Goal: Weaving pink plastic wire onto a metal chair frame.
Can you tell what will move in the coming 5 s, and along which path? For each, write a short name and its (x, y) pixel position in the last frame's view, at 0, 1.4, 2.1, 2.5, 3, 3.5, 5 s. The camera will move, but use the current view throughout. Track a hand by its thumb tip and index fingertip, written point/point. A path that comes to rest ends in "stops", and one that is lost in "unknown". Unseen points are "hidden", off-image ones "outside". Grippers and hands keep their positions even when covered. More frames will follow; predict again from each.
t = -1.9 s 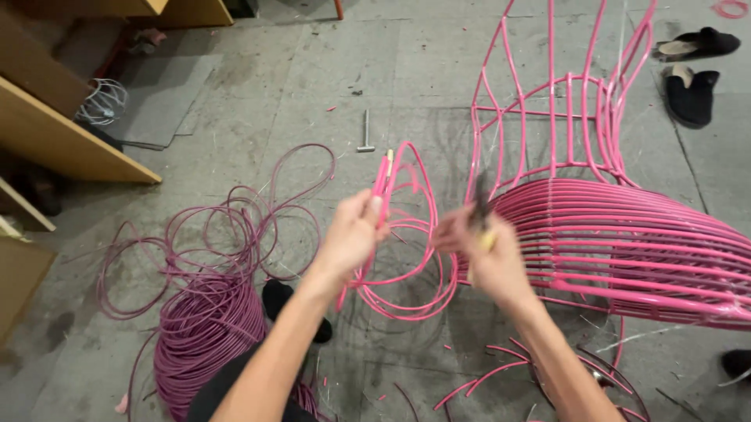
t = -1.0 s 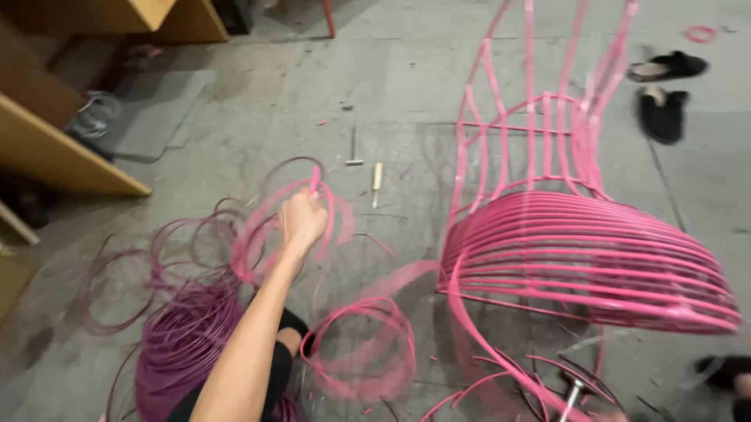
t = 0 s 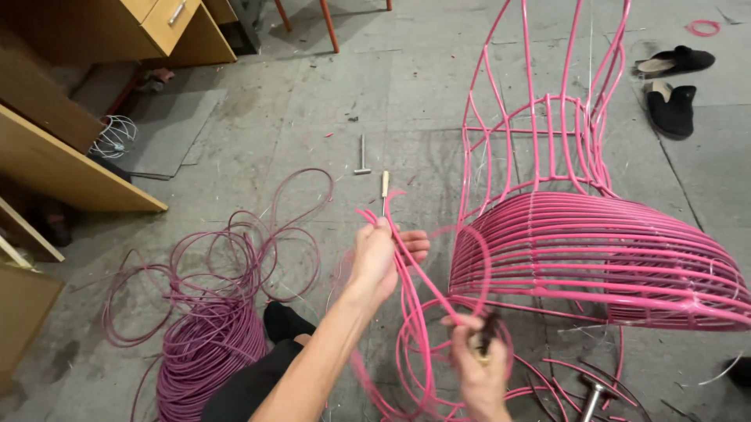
yellow-handled cutters: (483, 340) (507, 199) (513, 233) (459, 263) (514, 212) outside hidden
bundle of pink plastic wires: (420, 311) (420, 251) (424, 228) (420, 268) (423, 244) (409, 221) (340, 271)
left hand: (377, 215)/(396, 227) (469, 263)/(475, 295) (414, 180)/(425, 208) (373, 152)/(390, 173) (411, 168)/(438, 174) (344, 204)/(346, 199) (281, 169)/(292, 182)
right hand: (462, 331)/(452, 326) (470, 192)/(458, 197) (496, 203)/(470, 206) (433, 247)/(418, 270) (486, 189)/(472, 219) outside unknown

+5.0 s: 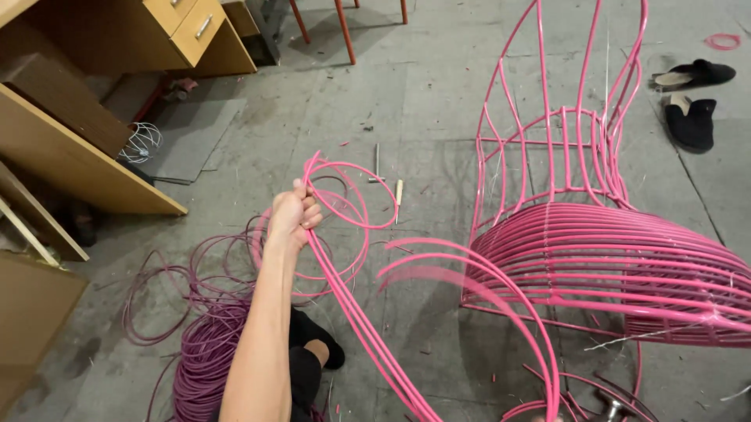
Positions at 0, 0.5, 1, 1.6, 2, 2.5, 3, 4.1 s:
yellow-handled cutters: hidden hidden outside (469, 356) (468, 360) (468, 366) (466, 364) (456, 354)
bundle of pink plastic wires: (352, 281) (407, 278) (420, 293) (419, 316) (423, 311) (425, 317) (423, 318) (432, 312)
left hand: (296, 180)/(307, 192) (356, 211)/(361, 231) (407, 290)/(400, 311) (430, 313)/(419, 324) (432, 317)/(419, 328) (431, 319)/(417, 332) (431, 319)/(415, 330) (421, 318)/(408, 330)

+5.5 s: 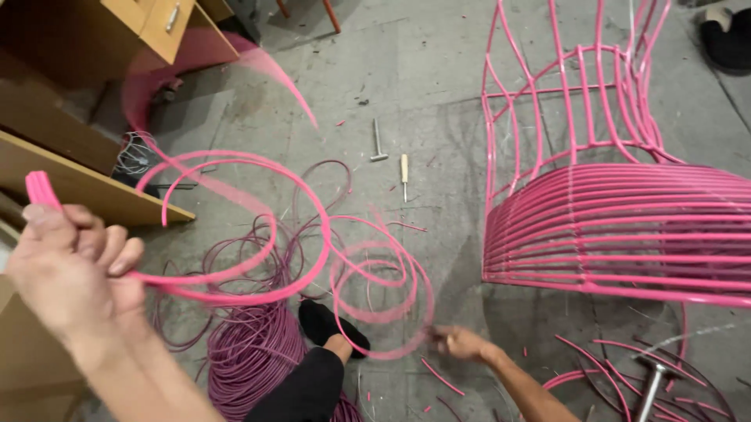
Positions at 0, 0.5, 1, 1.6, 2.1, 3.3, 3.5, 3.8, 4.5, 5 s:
yellow-handled cutters: (444, 339) (395, 286) (435, 159) outside outside hidden hidden outside outside outside
bundle of pink plastic wires: (252, 252) (322, 230) (318, 210) (350, 178) (371, 158) (340, 80) (441, 45) outside outside outside
left hand: (60, 208)/(82, 223) outside/(92, 227) (184, 127)/(193, 134) unknown
right hand: (446, 340)/(427, 335) (388, 269)/(383, 259) (410, 151)/(401, 163) outside outside unknown

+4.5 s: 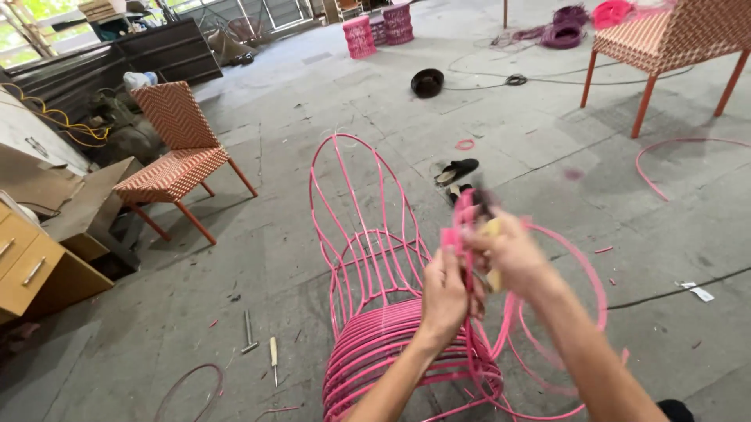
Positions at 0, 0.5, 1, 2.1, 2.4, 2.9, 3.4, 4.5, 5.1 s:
yellow-handled cutters: (490, 225) (470, 231) (457, 253) (408, 309) (401, 306) (470, 273) (458, 283) (421, 305) (465, 108)
bundle of pink plastic wires: (505, 299) (486, 287) (489, 322) (384, 271) (365, 273) (446, 287) (467, 321) (419, 307) (444, 260)
left hand: (451, 245)/(474, 264) (426, 256)/(444, 277) (420, 264)/(440, 283) (317, 251)/(343, 270) (320, 252)/(348, 276) (394, 306)/(407, 338) (406, 308)/(426, 342) (334, 221)/(356, 239) (407, 257)/(419, 278)
right hand: (471, 225)/(476, 218) (444, 233)/(439, 215) (433, 257)/(418, 247) (395, 315)/(397, 313) (381, 310)/(374, 300) (424, 267)/(430, 275) (413, 289)/(409, 272) (391, 294)/(395, 325) (449, 67)/(451, 72)

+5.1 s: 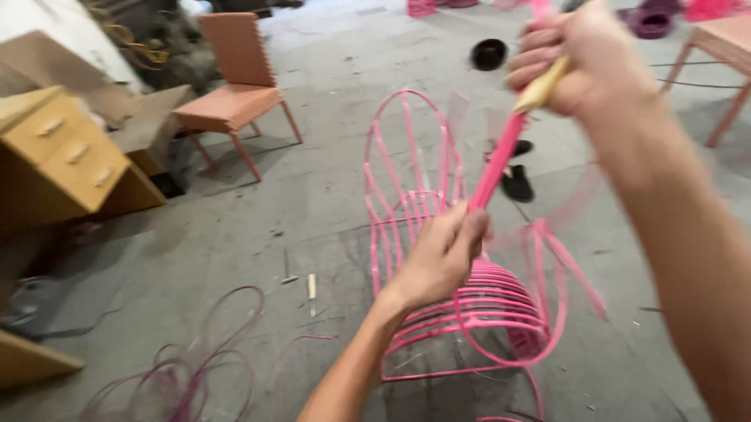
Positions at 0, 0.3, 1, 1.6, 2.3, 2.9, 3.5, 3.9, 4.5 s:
yellow-handled cutters: (554, 68) (627, 18) (590, 119) (358, 360) (365, 406) outside (367, 405) (375, 406) hidden
bundle of pink plastic wires: (505, 223) (448, 260) (356, 319) (312, 307) (345, 306) (308, 335) (306, 345) (316, 337) (313, 323)
left hand: (475, 210)/(480, 234) (401, 326)/(404, 340) (274, 272)/(286, 291) (242, 271)/(256, 286) (277, 258)/(272, 272) (207, 301)/(202, 308) (196, 321)/(194, 330) (218, 313)/(215, 322) (257, 279)/(270, 299)
right hand: (546, 20)/(550, 24) outside/(639, 7) (525, 124)/(518, 146) (335, 366)/(322, 333) unknown

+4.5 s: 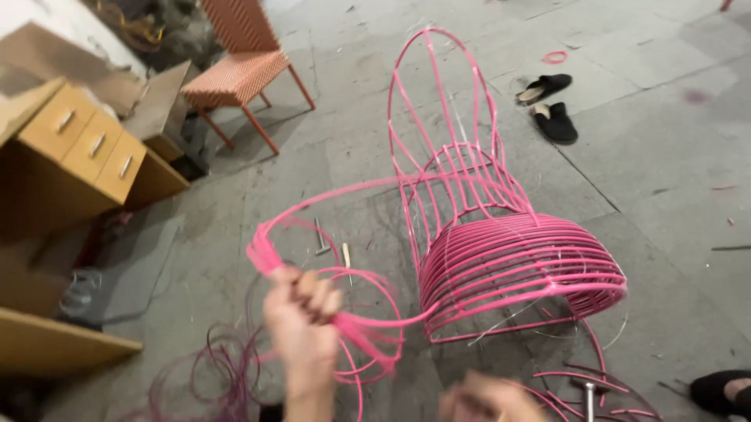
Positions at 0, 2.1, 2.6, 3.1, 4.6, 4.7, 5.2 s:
yellow-handled cutters: hidden (670, 328) (713, 339) (627, 177) (668, 272) (651, 291) (679, 299)
bundle of pink plastic wires: (340, 305) (651, 271) (633, 279) stops
pink plastic wire strand: hidden (462, 421) (442, 412) (522, 253) (420, 216) (402, 190) (390, 121)

